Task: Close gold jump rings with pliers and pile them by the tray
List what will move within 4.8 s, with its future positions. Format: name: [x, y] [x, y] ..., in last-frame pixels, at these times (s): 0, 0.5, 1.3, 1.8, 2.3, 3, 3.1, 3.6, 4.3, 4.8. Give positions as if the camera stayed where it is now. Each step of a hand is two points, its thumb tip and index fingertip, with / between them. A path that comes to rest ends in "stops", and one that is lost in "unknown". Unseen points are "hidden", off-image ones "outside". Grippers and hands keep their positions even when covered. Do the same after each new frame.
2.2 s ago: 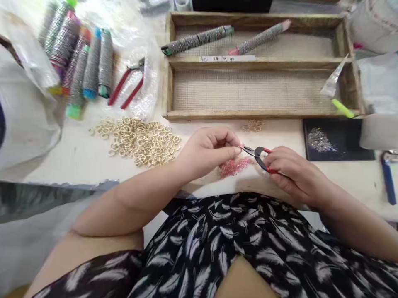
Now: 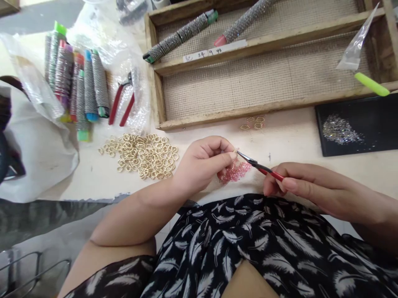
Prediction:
red-handled needle-nose pliers: [261, 168] [258, 168] [258, 173] [259, 175] [258, 165] stops
gold jump ring: [236, 154] [236, 158] [236, 167] [238, 169] [236, 159] stops
left hand: [239, 160]/[233, 159] [238, 164]/[233, 165] [235, 168]/[231, 179] [236, 169]/[233, 180] [234, 162]/[231, 165] [236, 162]/[234, 160] [237, 161]/[235, 161] [232, 157]/[232, 165] [234, 161]/[233, 168] [235, 162]/[232, 171]
right hand: [275, 182]/[269, 198] [277, 182]/[275, 200] [278, 183]/[286, 204] [280, 186]/[296, 206] [277, 183]/[287, 196] [275, 185]/[278, 190] [275, 185]/[278, 190] [275, 187]/[275, 192] [271, 188]/[273, 191] [272, 188]/[278, 193]

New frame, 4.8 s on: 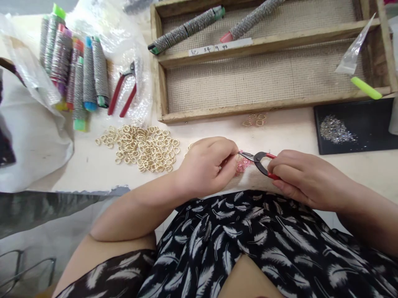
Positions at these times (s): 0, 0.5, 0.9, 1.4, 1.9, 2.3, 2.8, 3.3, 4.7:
red-handled needle-nose pliers: [257, 159] [257, 157] [259, 155] [257, 154] [257, 154] [260, 160] [260, 163] [260, 164] [270, 143]
gold jump ring: [239, 152] [239, 152] [242, 148] [241, 144] [241, 146] [240, 158] [239, 162] [240, 162] [235, 128]
left hand: [237, 156]/[233, 164] [233, 154]/[232, 164] [246, 156]/[241, 151] [239, 147]/[240, 156] [236, 148]/[236, 159] [240, 162]/[236, 167] [241, 171]/[235, 175] [242, 171]/[235, 176] [208, 138]/[208, 144]
right hand: [271, 183]/[276, 188] [272, 182]/[275, 188] [273, 181]/[278, 187] [273, 180]/[276, 185] [272, 180]/[271, 183] [273, 179]/[276, 184] [275, 181]/[279, 190] [273, 183]/[278, 191] [280, 168]/[282, 173]

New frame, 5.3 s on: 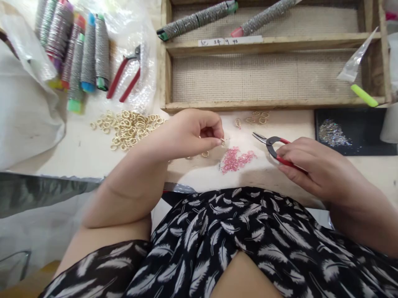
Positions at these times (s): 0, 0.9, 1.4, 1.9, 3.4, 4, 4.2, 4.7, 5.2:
red-handled needle-nose pliers: [271, 142] [269, 157] [265, 153] [264, 156] [264, 157] [265, 157] [265, 157] [265, 158] [266, 151]
gold jump ring: [224, 142] [239, 140] [247, 146] [247, 149] [247, 140] [248, 140] [248, 141] [247, 142] [242, 131]
left hand: [217, 142]/[215, 142] [228, 141]/[236, 143] [245, 149]/[244, 153] [245, 146]/[244, 155] [251, 143]/[247, 141] [251, 143]/[250, 140] [252, 142]/[250, 139] [252, 143]/[252, 141] [245, 133]/[244, 132]
right hand: [280, 168]/[283, 173] [283, 175]/[283, 179] [280, 177]/[283, 182] [279, 181]/[281, 185] [293, 181]/[290, 193] [291, 181]/[283, 193] [291, 182]/[282, 193] [292, 183]/[283, 193] [283, 178]/[276, 185]

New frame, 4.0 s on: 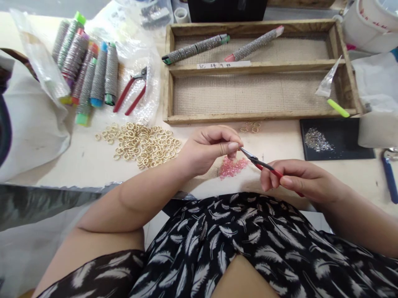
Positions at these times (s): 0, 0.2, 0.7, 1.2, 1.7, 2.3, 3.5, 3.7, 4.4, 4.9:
red-handled needle-nose pliers: [257, 161] [257, 162] [257, 163] [258, 156] [256, 152] [254, 155] [264, 151] [265, 149] [264, 152] [262, 155]
gold jump ring: [241, 147] [241, 148] [240, 149] [236, 140] [236, 142] [236, 145] [239, 145] [238, 144] stops
left hand: [244, 149]/[243, 147] [244, 148]/[243, 146] [244, 149]/[244, 148] [239, 141]/[238, 140] [236, 146]/[231, 140] [237, 149]/[231, 145] [237, 146]/[236, 151] [239, 150]/[237, 145] [235, 150]/[235, 149] [237, 145]/[232, 154]
right hand: [279, 182]/[275, 194] [280, 183]/[274, 194] [281, 184]/[274, 194] [274, 180]/[269, 188] [266, 179]/[266, 185] [264, 182]/[266, 186] [277, 178]/[274, 182] [277, 176]/[276, 181] [276, 177]/[275, 181] [278, 181]/[279, 188]

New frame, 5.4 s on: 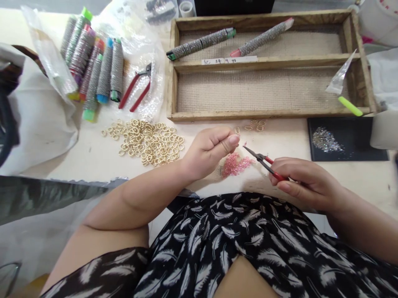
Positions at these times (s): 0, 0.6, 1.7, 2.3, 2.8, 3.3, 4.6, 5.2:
gold jump ring: [238, 140] [240, 141] [243, 148] [241, 145] stops
left hand: [250, 136]/[224, 156] [251, 137]/[226, 155] [244, 146]/[227, 161] [244, 142]/[227, 158] [243, 143]/[231, 159] stops

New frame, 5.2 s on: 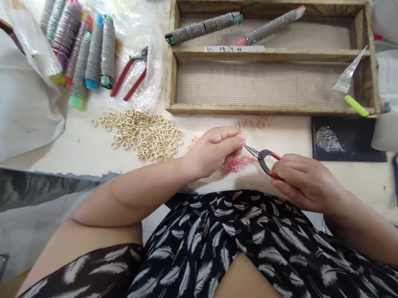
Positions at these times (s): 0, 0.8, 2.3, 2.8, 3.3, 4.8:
left hand: [247, 139]/[233, 154] [250, 133]/[241, 151] [248, 130]/[239, 151] [248, 129]/[241, 149] [248, 134]/[241, 152] [254, 142]/[246, 144]

